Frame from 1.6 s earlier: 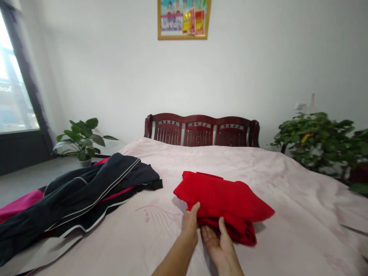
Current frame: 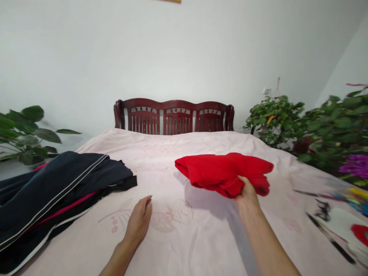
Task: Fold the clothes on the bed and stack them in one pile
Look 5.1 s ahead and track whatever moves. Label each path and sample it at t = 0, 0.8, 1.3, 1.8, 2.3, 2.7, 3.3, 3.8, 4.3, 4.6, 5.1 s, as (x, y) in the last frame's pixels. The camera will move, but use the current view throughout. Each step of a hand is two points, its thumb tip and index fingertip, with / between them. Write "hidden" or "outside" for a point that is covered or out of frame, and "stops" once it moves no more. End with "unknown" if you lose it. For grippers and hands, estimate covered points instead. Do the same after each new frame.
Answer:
folded red garment: (224, 172) (255, 172) stops
left hand: (151, 205)/(152, 198) (152, 208)/(156, 200) (137, 239)/(140, 218) (122, 238)/(124, 219) unknown
right hand: (236, 175)/(238, 174) (268, 190)/(276, 188) (216, 213)/(214, 202) (212, 218)/(211, 205) (212, 215)/(212, 204) stops

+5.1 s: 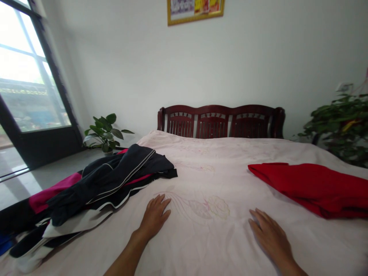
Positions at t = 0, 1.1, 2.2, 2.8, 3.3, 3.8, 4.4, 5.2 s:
navy jacket with turquoise panels: (110, 175) (110, 175) (110, 175) (132, 165) (186, 197) stops
right hand: (253, 219)/(251, 211) (253, 219)/(251, 211) (253, 220)/(251, 211) (253, 219)/(251, 211) (261, 214)/(254, 210) (256, 218)/(251, 212) stops

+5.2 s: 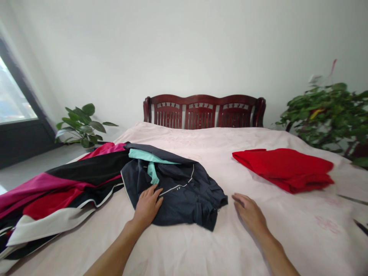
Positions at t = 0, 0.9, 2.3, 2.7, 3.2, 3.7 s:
navy jacket with turquoise panels: (173, 188) (173, 188) (171, 195) (215, 182) (211, 189) (211, 190)
left hand: (161, 197)/(163, 189) (161, 197)/(163, 189) (178, 162)/(175, 159) (199, 176)/(204, 169) (142, 177)/(148, 173) (141, 164)/(142, 164)
right hand: (237, 201)/(232, 196) (237, 201)/(232, 196) (182, 200)/(179, 198) (173, 202)/(170, 203) (214, 184)/(212, 175) (209, 193)/(206, 188)

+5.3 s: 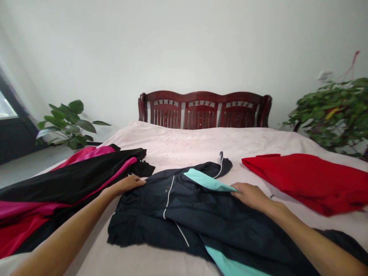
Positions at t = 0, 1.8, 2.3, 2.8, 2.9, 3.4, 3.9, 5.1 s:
navy jacket with turquoise panels: (210, 217) (233, 227) (236, 226) (211, 211) (212, 207) (208, 210) (225, 219) (226, 239)
left hand: (146, 184)/(140, 189) (162, 257)/(178, 252) (154, 259)/(175, 251) (147, 177)/(153, 176) (147, 171)/(150, 169) (143, 184)/(143, 178) (150, 240)/(165, 221) (140, 250)/(148, 248)
right hand: (231, 193)/(227, 190) (240, 183)/(241, 187) (270, 189)/(264, 183) (264, 131)/(271, 123) (231, 129)/(232, 120) (230, 186)/(228, 179) outside/(284, 267) outside

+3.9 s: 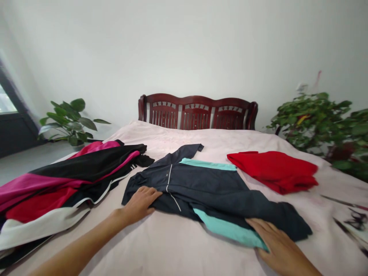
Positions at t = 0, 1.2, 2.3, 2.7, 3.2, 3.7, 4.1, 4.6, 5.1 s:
navy jacket with turquoise panels: (207, 192) (206, 200) (201, 204) (198, 195) (199, 188) (201, 187) (198, 187) (197, 190) (198, 191)
left hand: (153, 206)/(163, 194) (147, 207)/(152, 208) (157, 176)/(156, 170) (156, 165)/(154, 164) (156, 168)/(157, 162) (149, 200)/(158, 192) (133, 197)/(142, 196) (145, 212)/(156, 199) (133, 189)/(140, 186)
right hand: (261, 244)/(244, 221) (265, 254)/(260, 247) (244, 181)/(251, 185) (234, 170)/(237, 171) (234, 179)/(234, 174) unknown

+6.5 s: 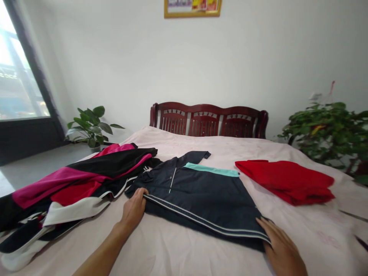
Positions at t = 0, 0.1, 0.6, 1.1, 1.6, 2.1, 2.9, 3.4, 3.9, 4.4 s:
left hand: (143, 197)/(147, 196) (143, 199)/(148, 196) (150, 194)/(152, 194) (147, 203)/(148, 208) (143, 195)/(147, 193) (145, 194)/(148, 193) (140, 197)/(142, 197) (125, 187)/(129, 190) (134, 196)/(132, 193) (130, 195)/(129, 193)
right hand: (269, 238)/(258, 216) (270, 239)/(260, 219) (270, 194)/(263, 181) (255, 232)/(245, 226) (252, 220)/(251, 219) unknown

